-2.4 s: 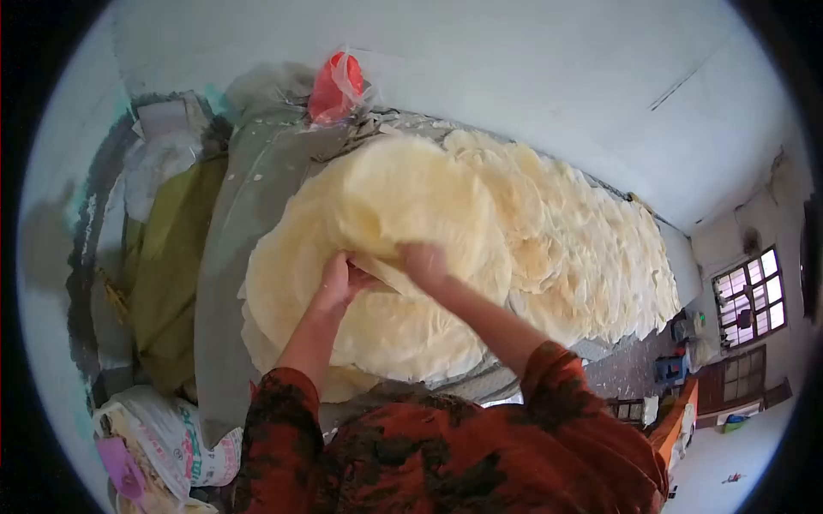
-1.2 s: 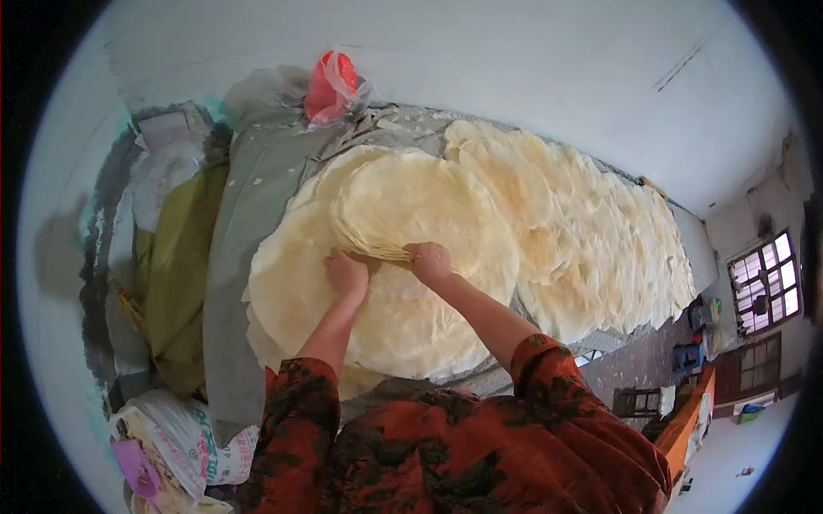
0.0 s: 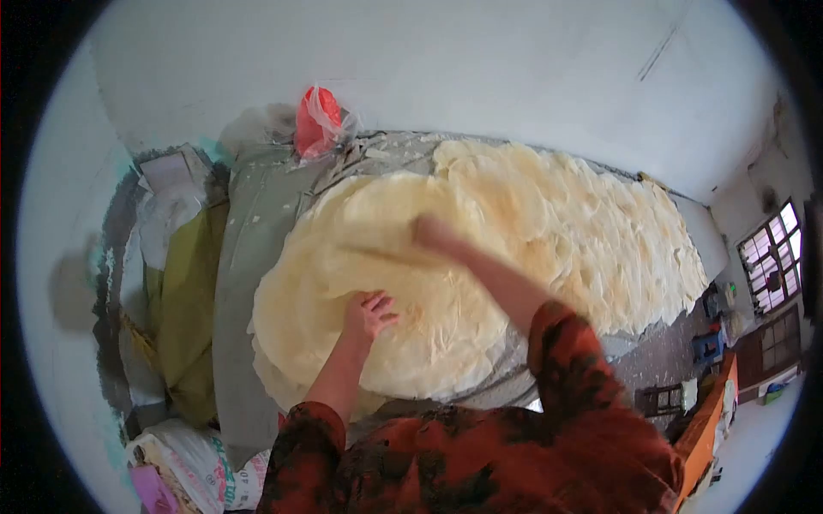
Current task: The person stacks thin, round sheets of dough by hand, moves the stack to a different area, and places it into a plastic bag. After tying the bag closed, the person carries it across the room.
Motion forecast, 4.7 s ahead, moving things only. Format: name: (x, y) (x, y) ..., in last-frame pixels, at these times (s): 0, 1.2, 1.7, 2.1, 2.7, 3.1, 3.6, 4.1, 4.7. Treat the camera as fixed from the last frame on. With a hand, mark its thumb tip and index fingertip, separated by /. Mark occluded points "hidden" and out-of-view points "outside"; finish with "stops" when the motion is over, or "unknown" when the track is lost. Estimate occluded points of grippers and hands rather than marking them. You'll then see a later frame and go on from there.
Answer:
stack of thin round dough sheets: (396, 225) (405, 299) (413, 285) (401, 260) (406, 309) (415, 310) (422, 303) (423, 296) (427, 294)
left hand: (369, 296)/(378, 295) (374, 359)/(370, 342) (379, 331)/(375, 324) (312, 336)/(330, 322) (340, 327)/(347, 322) (370, 344)/(347, 329) (358, 342)/(366, 326) (368, 325)/(368, 320) (365, 315)/(371, 311)
right hand: (413, 239)/(416, 236) (460, 264)/(479, 258) (431, 333)/(420, 320) (485, 203)/(472, 184) (468, 289)/(483, 280) (483, 270)/(476, 270) (488, 287)/(482, 288) (499, 291)/(491, 300) (428, 386)/(423, 334)

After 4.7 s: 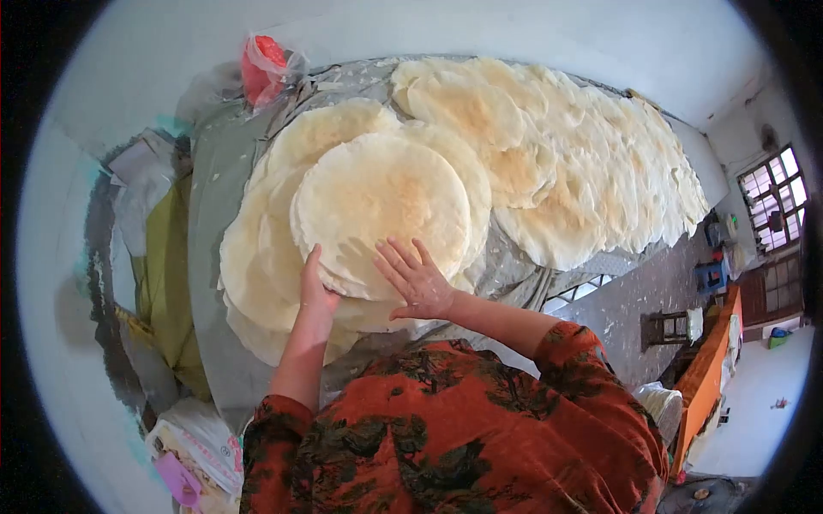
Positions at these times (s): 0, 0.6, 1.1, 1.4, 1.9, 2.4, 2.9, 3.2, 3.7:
stack of thin round dough sheets: (382, 213) (375, 206) (385, 203) (387, 203) (394, 202) (378, 257) outside outside outside
left hand: (320, 247)/(329, 242) (347, 280)/(341, 265) (349, 283)/(339, 269) (346, 281)/(340, 268) (349, 254)/(349, 248) (358, 328)/(345, 317) outside outside outside
right hand: (396, 316)/(379, 257) (379, 286)/(378, 243) (390, 269)/(387, 256) (395, 276)/(388, 266) (471, 259)/(444, 265) (445, 222)/(442, 203) (365, 495)/(345, 486) outside outside

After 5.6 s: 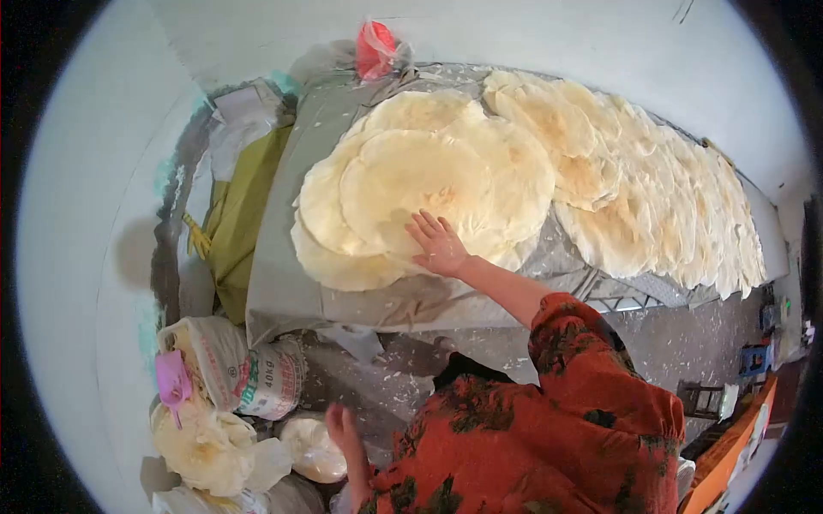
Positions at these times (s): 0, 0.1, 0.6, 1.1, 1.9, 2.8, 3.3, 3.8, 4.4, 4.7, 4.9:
stack of thin round dough sheets: (415, 191) (418, 186) (412, 159) (385, 144) (482, 149) (469, 98) (477, 148) (486, 85) (482, 150) (472, 160) (471, 159)
left hand: (347, 413)/(337, 406) (360, 351)/(352, 340) (365, 226)/(365, 226) (339, 234)/(340, 229) (452, 208)/(451, 209) (461, 193)/(459, 190) (432, 196)/(430, 196) (417, 201)/(407, 199) (419, 182)/(405, 177) (429, 180)/(433, 186) (425, 177)/(432, 182)
right hand: (414, 254)/(410, 229) (422, 249)/(415, 224) (433, 173)/(430, 171) (411, 177)/(410, 176) (494, 206)/(489, 199) (520, 92)/(515, 95) (484, 202)/(477, 198) (524, 85)/(518, 86) (487, 206)/(483, 200) (465, 210)/(465, 197) (469, 216)/(472, 211)

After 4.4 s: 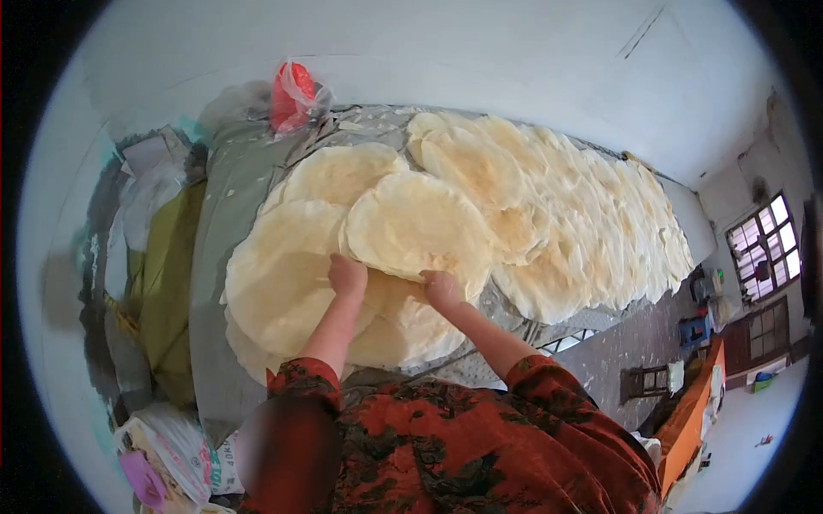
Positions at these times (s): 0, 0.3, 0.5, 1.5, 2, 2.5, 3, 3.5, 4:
stack of thin round dough sheets: (418, 226) (412, 244) (411, 242) (285, 256) (288, 242) (351, 195) (370, 88) (350, 186) (383, 89)
left hand: (351, 263)/(336, 258) (364, 264)/(368, 268) (360, 263)/(368, 267) (269, 338)/(272, 332) (266, 326)/(271, 318) (299, 279)/(299, 272) (308, 219)/(307, 221) (300, 215)/(310, 215) (328, 250)/(332, 248)
right hand: (427, 284)/(421, 276) (408, 297)/(406, 282) (411, 299)/(412, 291) (305, 296)/(305, 296) (314, 229)/(321, 227) (364, 244)/(359, 244) (408, 92)/(400, 88) (323, 247)/(336, 224) (431, 118)/(422, 110)

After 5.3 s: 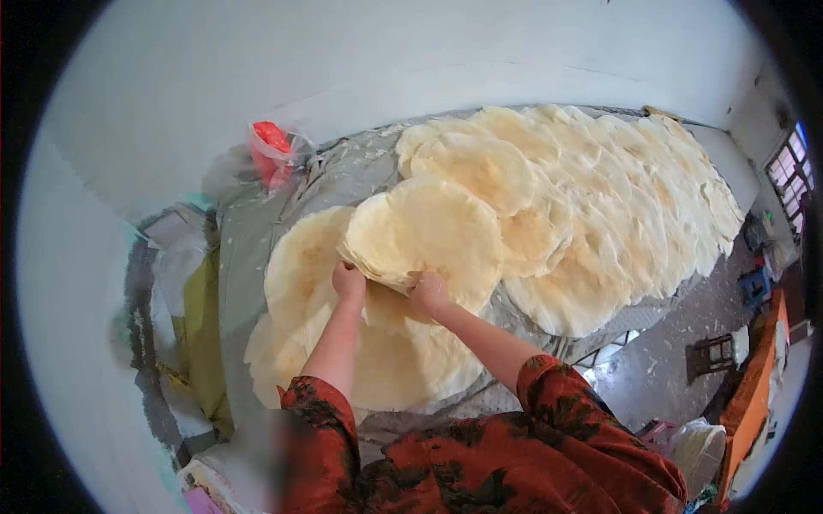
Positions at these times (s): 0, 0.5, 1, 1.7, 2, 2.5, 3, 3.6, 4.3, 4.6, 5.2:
stack of thin round dough sheets: (424, 240) (405, 256) (345, 208) (383, 325) (379, 329) (326, 328) (372, 322) (323, 313) (373, 330) (380, 326) (380, 327)
left hand: (353, 266)/(349, 265) (353, 283)/(363, 282) (300, 312)/(343, 315) (329, 374)/(338, 363) (333, 373)/(339, 366) (271, 337)/(294, 326) (310, 364)/(321, 352) (313, 398)/(344, 394) (298, 358)/(305, 347) (324, 351)/(304, 348) (366, 386)/(363, 378)
right hand: (411, 290)/(409, 281) (379, 309)/(382, 305) (388, 261)/(374, 251) (455, 254)/(457, 256) (417, 316)/(432, 270) (358, 354)/(351, 338) (442, 288)/(440, 289) (313, 257)/(313, 236) (450, 292)/(443, 293) (434, 280)/(440, 282) (450, 271)/(442, 280)

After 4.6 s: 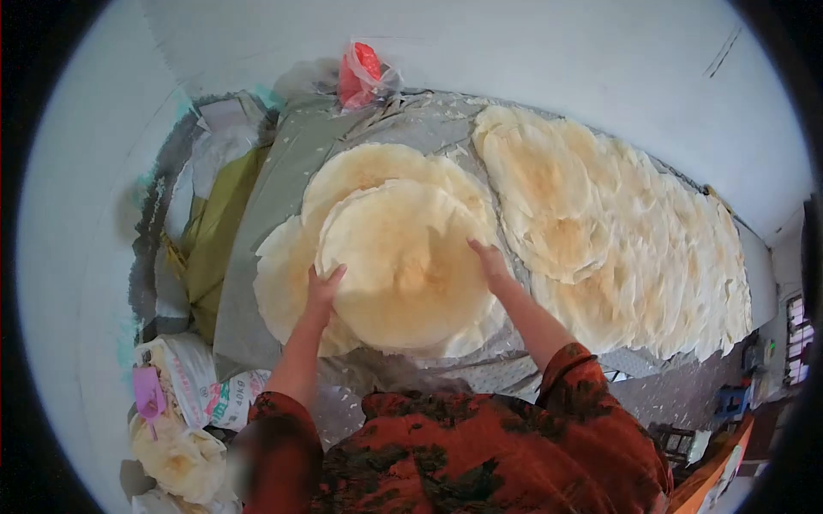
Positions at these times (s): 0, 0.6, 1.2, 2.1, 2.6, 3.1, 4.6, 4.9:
stack of thin round dough sheets: (405, 266) (406, 267) (409, 265) (401, 264) (404, 257) (406, 268) outside outside
left hand: (344, 268)/(323, 260) (370, 317)/(369, 309) (303, 288)/(330, 284) (328, 275)/(345, 264) (358, 288)/(348, 260) (362, 297)/(347, 285) outside outside
right hand: (472, 245)/(474, 250) (491, 242)/(478, 248) (481, 258)/(496, 242) (368, 332)/(373, 286) (501, 305)/(468, 308) (480, 267)/(480, 254) outside outside

